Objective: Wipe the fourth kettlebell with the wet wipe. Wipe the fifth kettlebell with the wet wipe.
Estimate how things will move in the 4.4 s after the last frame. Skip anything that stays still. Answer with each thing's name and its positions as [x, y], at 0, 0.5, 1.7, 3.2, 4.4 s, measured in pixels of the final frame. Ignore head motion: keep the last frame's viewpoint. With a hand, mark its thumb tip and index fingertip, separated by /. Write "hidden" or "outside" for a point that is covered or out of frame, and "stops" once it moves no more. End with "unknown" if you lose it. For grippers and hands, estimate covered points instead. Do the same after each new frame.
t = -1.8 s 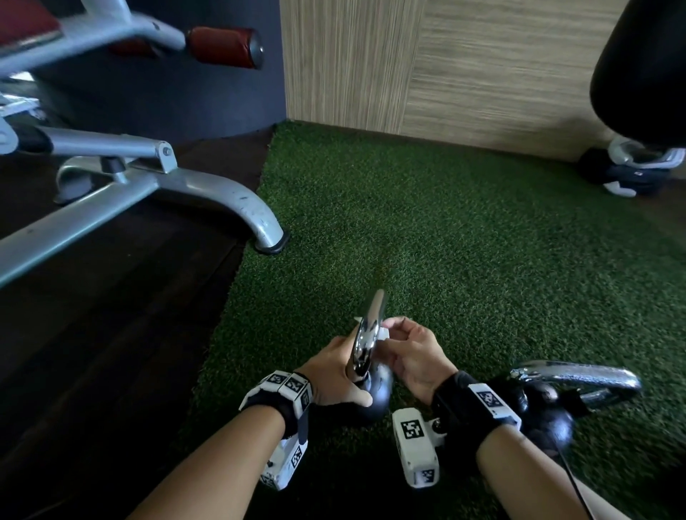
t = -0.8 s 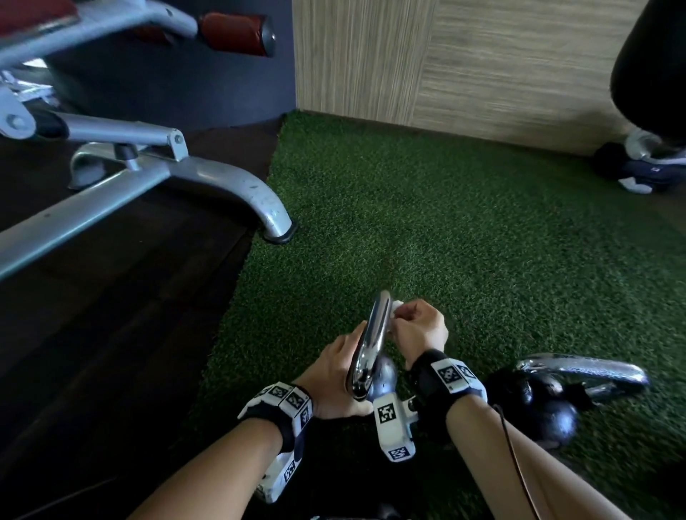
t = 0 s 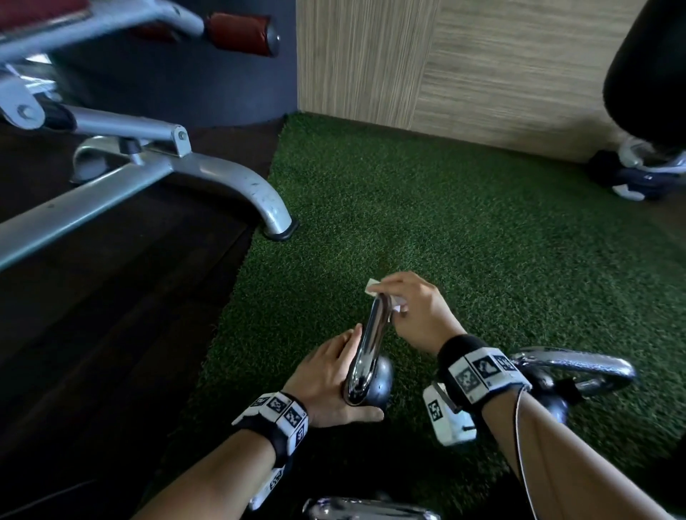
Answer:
white wet wipe: [377, 289] [411, 316] outside [605, 350] [625, 378]
black kettlebell with chrome handle: [370, 368] [363, 362] [408, 376] stops
black kettlebell with chrome handle: [557, 386] [557, 386] [557, 386] [552, 401] [547, 400]
left hand: [381, 412]/[361, 327] [347, 371]/[335, 349] [439, 303]/[458, 298] [533, 407]/[489, 377] [528, 406]/[498, 378]
right hand: [395, 311]/[371, 291] [401, 319]/[395, 299] outside/[660, 358] [604, 360]/[596, 330] [621, 386]/[622, 373]

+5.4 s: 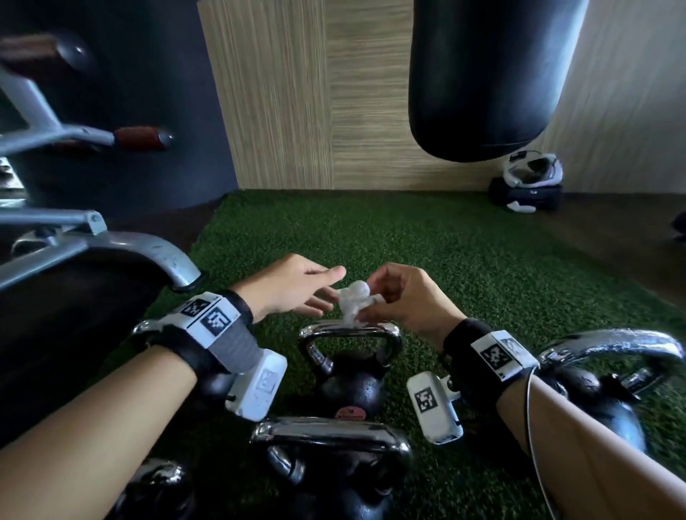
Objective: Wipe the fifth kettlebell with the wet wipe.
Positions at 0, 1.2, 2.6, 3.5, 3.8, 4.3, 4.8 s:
white wet wipe: [356, 300] [336, 322] [316, 354] [349, 326] [353, 307] [356, 337] [358, 364]
left hand: [345, 270]/[343, 284] [325, 318]/[335, 319] [324, 346]/[315, 361] [347, 328]/[339, 334] [344, 319]/[349, 314] [347, 348]/[347, 338] [353, 377]/[352, 362]
right hand: [359, 323]/[368, 296] [365, 374]/[378, 366] [397, 391]/[398, 389] [362, 384]/[363, 366] [357, 388]/[361, 364] [359, 381]/[361, 363] [363, 381]/[364, 362]

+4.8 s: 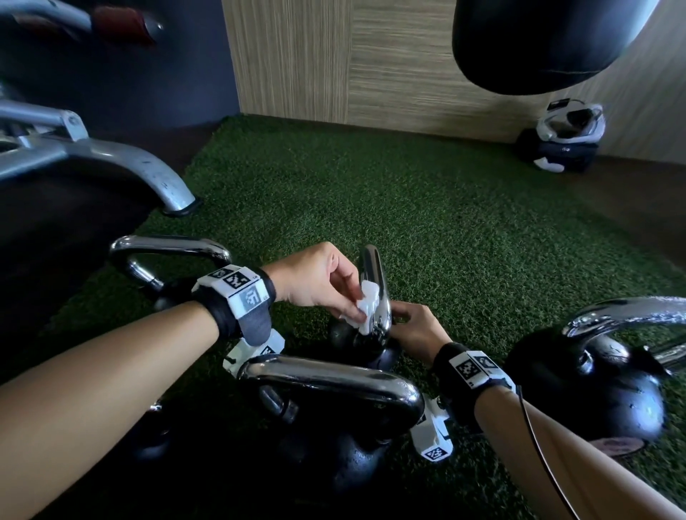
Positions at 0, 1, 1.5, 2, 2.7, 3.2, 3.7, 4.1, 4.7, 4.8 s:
white wet wipe: [367, 307] [347, 309] [346, 239] [378, 241] [380, 280] [378, 264] [377, 257] [360, 281] [351, 322] [354, 317]
black kettlebell with chrome handle: [367, 319] [369, 319] [369, 319] [369, 319] [374, 315] [371, 312] [365, 313] [362, 314] [352, 307] [356, 307]
left hand: [360, 320]/[360, 305] [339, 315]/[334, 297] [341, 231]/[336, 230] [345, 248]/[353, 245] [379, 357]/[377, 324] [369, 357]/[382, 344] [365, 357]/[370, 317] [362, 352]/[364, 315] [365, 349]/[366, 316] [366, 352]/[373, 325]
right hand: [367, 326]/[368, 306] [393, 284]/[391, 274] [349, 247]/[352, 222] [381, 234]/[383, 232] [377, 279]/[381, 278] [371, 252]/[373, 248] [376, 257]/[374, 244] [358, 280]/[356, 264] [349, 324]/[351, 309] [352, 317]/[349, 296]

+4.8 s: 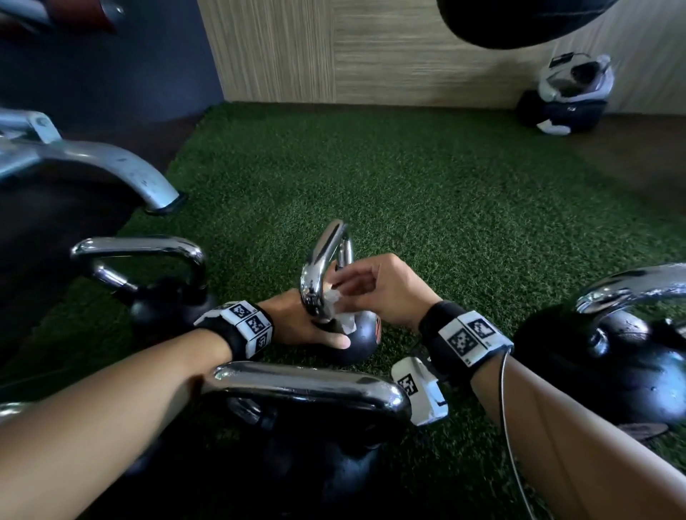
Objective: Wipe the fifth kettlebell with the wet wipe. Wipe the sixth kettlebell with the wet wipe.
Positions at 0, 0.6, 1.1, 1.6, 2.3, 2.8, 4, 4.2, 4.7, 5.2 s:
white wet wipe: [339, 309] [349, 321] [347, 283] [359, 256] [360, 266] [383, 238] [390, 271] [396, 267] [323, 347] [334, 386]
black kettlebell with chrome handle: [341, 298] [347, 304] [346, 305] [347, 304] [346, 301] [347, 306] [325, 308] [315, 324] [253, 366] [253, 366]
left hand: [356, 345]/[363, 314] [349, 348]/[339, 337] [346, 353]/[340, 313] [349, 355]/[345, 317] [351, 356]/[347, 345] [315, 274]/[322, 281] [298, 271]/[321, 237] [281, 267]/[299, 242] [223, 435]/[256, 395] [286, 476]/[289, 392]
right hand: [336, 309]/[331, 287] [339, 311]/[329, 300] [350, 284]/[349, 270] [351, 269]/[369, 254] [346, 260]/[369, 251] [375, 231]/[381, 220] [376, 273]/[373, 261] [379, 280]/[397, 281] [314, 354]/[308, 314] [327, 380]/[325, 362]

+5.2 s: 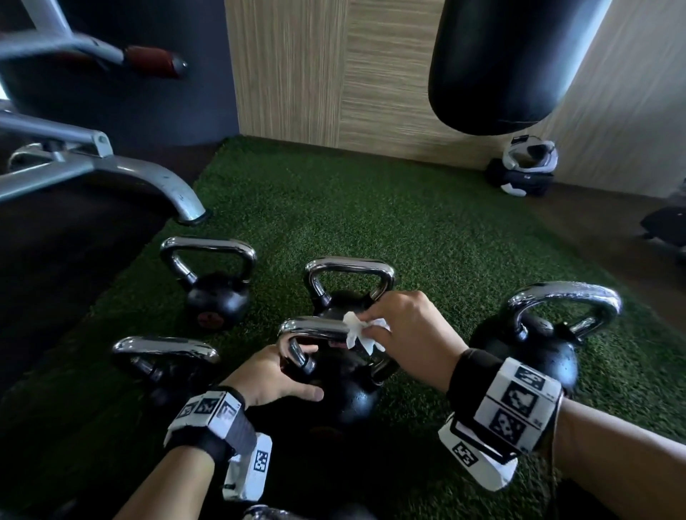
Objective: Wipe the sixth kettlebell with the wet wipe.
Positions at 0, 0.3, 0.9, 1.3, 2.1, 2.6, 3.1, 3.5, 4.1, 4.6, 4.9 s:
white wet wipe: [364, 331] [378, 335] [409, 350] [404, 367] [388, 280] [344, 297] [350, 322] [302, 318] [272, 342] [282, 353] [328, 326]
black kettlebell with chrome handle: [337, 375] [336, 377] [336, 378] [340, 376] [338, 379] [338, 379] [352, 382] [343, 376] [338, 373] stops
left hand: [323, 397]/[319, 354] [323, 395]/[317, 352] [325, 396]/[318, 354] [325, 397]/[316, 354] [296, 276]/[302, 271] [337, 293]/[340, 286] [353, 330]/[353, 313] [299, 327]/[300, 310] [267, 335]/[278, 333] [299, 356]/[293, 368] [333, 329]/[316, 346]
right hand: [362, 327]/[359, 318] [379, 331]/[375, 321] [416, 363]/[418, 341] [417, 375]/[411, 357] [391, 293]/[399, 269] [348, 319]/[366, 265] [370, 400]/[370, 373] [355, 395]/[363, 366] [358, 397]/[366, 369] [367, 417]/[372, 384] [368, 429]/[357, 423]

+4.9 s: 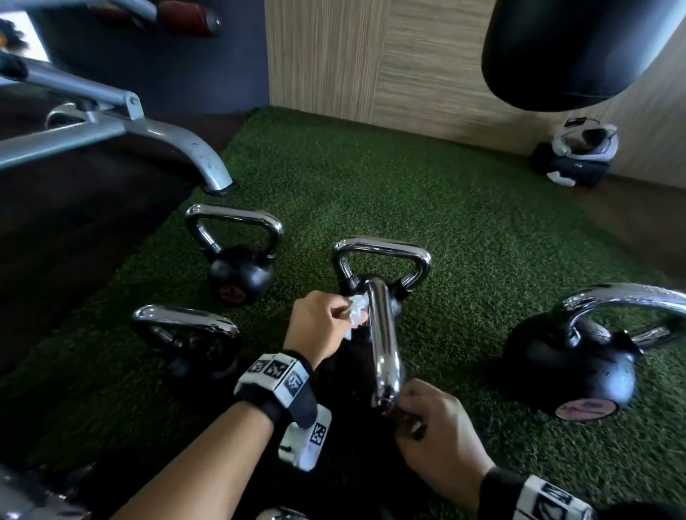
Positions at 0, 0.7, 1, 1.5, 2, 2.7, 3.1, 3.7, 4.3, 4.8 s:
white wet wipe: [356, 311] [362, 294] [363, 323] [358, 403] [351, 365] [363, 289] [408, 316] [393, 320] [403, 286] [378, 336]
left hand: [361, 315]/[341, 331] [375, 285]/[369, 285] [364, 319]/[363, 312] [364, 399]/[362, 387] [347, 372]/[350, 361] [356, 279]/[336, 281] [394, 445]/[374, 325] unknown
right hand: [395, 426]/[383, 419] [367, 376]/[377, 333] [369, 378]/[377, 334] [369, 380]/[377, 341] [395, 331]/[392, 319] [370, 302]/[369, 274] [404, 323]/[411, 315] [393, 321]/[391, 320] [405, 296]/[401, 285] [381, 340]/[374, 322]

